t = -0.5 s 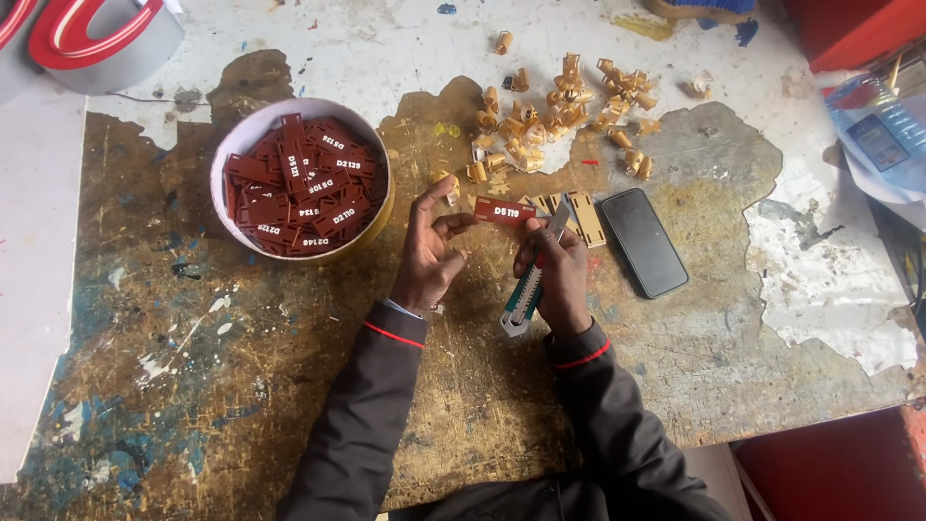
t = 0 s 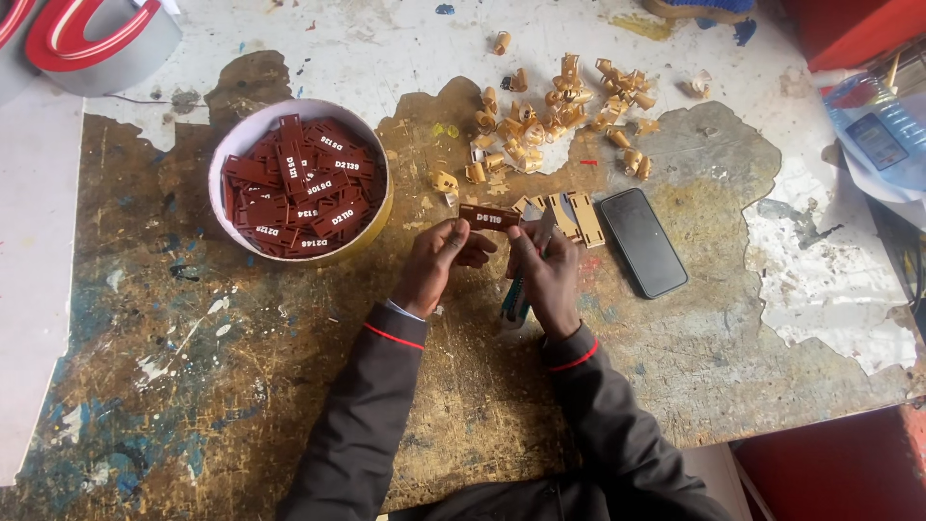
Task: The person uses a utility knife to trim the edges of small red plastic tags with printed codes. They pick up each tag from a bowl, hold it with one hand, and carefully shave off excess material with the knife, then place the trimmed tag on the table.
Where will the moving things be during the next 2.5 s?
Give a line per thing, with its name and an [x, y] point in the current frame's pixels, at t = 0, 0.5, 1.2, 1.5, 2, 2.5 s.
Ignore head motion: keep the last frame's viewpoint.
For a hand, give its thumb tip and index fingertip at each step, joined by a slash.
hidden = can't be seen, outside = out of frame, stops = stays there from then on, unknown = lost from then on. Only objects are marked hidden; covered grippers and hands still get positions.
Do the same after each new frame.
red plastic tag printed D6 119: [489, 219] [468, 234] [446, 229] [452, 240] [469, 245] [468, 244]
teal and white utility knife: [527, 269] [524, 268] [523, 264] [517, 266] [506, 289] [505, 289]
left hand: [464, 221]/[486, 226] [454, 228]/[461, 195] [441, 221]/[452, 188] [453, 222]/[466, 218] [467, 230]/[473, 235] [466, 229]/[473, 235]
right hand: [514, 230]/[511, 242] [488, 253]/[492, 244] [487, 246]/[503, 252] [491, 245]/[487, 232] [484, 251]/[475, 258] [483, 251]/[471, 257]

